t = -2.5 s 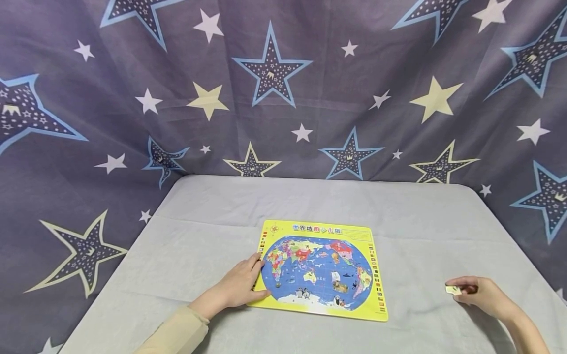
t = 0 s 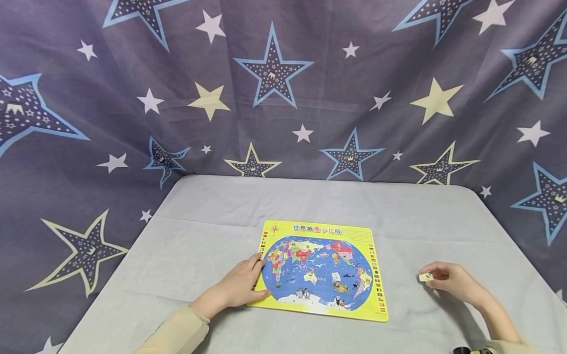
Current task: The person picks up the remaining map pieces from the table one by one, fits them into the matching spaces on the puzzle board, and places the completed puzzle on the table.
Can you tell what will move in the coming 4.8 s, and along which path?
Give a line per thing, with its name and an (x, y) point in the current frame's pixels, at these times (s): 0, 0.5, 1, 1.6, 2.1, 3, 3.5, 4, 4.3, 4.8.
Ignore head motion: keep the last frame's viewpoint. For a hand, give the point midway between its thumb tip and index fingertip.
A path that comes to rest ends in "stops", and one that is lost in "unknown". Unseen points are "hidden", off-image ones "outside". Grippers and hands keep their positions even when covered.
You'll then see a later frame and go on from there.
small pale yellow map puzzle piece: (425, 277) (414, 272) (401, 267) (379, 260) (361, 259) (338, 258) (327, 261) (318, 265) (314, 267) (312, 271)
right hand: (415, 277) (404, 273) (391, 268) (370, 261) (353, 259) (330, 259) (320, 262) (311, 266) (308, 269) (305, 272)

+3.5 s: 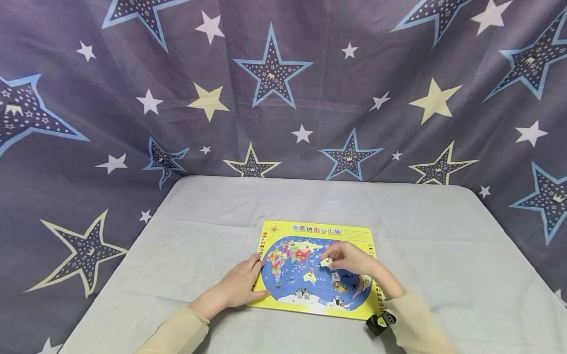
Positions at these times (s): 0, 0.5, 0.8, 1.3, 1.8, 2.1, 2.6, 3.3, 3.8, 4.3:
small pale yellow map puzzle piece: (326, 262) (318, 265) (314, 267) (311, 272) (310, 274) stops
right hand: (319, 262) (311, 266) (308, 269) (304, 273) stops

